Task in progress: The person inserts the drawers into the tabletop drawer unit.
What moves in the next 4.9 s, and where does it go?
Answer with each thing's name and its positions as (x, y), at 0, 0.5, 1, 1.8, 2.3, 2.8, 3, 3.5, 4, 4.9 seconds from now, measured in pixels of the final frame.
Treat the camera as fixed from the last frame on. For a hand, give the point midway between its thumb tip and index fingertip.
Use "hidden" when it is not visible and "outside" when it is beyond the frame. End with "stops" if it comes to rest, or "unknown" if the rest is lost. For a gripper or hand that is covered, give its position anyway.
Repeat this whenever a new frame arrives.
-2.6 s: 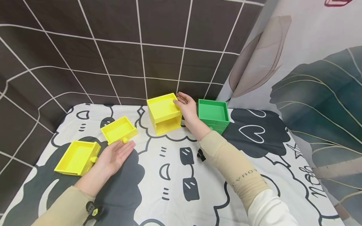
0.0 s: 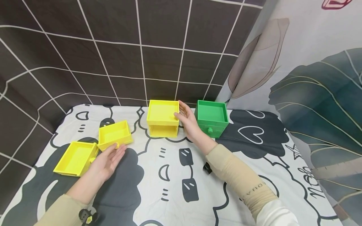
yellow drawer with knob: (115, 136) (119, 137) (128, 140) (142, 142) (150, 142) (155, 142) (157, 142) (160, 140) (161, 138) (161, 136)
left hand: (121, 143) (123, 148) (130, 152) (145, 155) (152, 155) (157, 155) (158, 155) (162, 153) (163, 151) (164, 150)

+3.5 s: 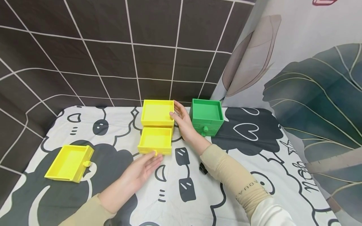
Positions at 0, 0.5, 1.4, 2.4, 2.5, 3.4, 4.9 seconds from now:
yellow drawer with knob: (156, 140) (156, 138) (156, 136) (157, 132) (157, 132) (157, 128) (157, 126)
left hand: (158, 154) (159, 151) (159, 150) (161, 144) (161, 143) (161, 132) (158, 135)

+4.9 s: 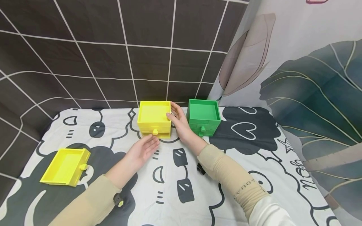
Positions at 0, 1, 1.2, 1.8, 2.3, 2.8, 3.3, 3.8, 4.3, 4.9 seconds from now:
left hand: (155, 136) (136, 153) (130, 155) (113, 161) (100, 164) (91, 163) (87, 163) stops

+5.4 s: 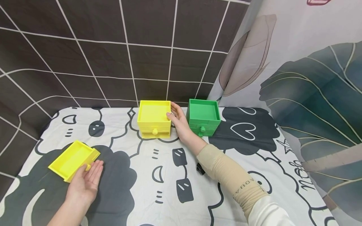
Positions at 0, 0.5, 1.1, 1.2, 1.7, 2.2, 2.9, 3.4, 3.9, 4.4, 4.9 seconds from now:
yellow drawer with knob: (74, 161) (87, 159) (103, 157) (105, 156) (119, 153) (128, 152) (139, 150) (144, 149) (149, 147) (152, 146) (154, 145)
left hand: (91, 161) (104, 161) (117, 162) (119, 162) (132, 161) (139, 160) (148, 161) (153, 160) (156, 160) (159, 158) (160, 158)

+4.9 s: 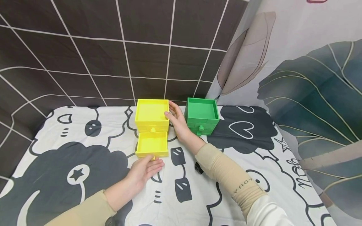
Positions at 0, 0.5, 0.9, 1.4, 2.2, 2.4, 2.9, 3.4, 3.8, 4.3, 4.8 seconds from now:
yellow drawer with knob: (152, 144) (152, 144) (152, 144) (152, 143) (152, 141) (152, 140) (152, 139) (153, 137) (153, 136) stops
left hand: (158, 157) (158, 157) (158, 157) (158, 157) (157, 153) (158, 152) (158, 149) (158, 145) (158, 142) (158, 138) (158, 136)

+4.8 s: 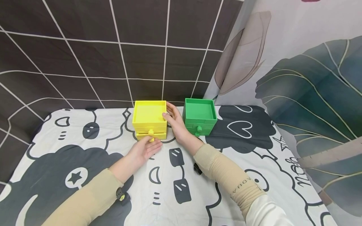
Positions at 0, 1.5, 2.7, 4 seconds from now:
left hand: (156, 137) (156, 135) (139, 142) (116, 125)

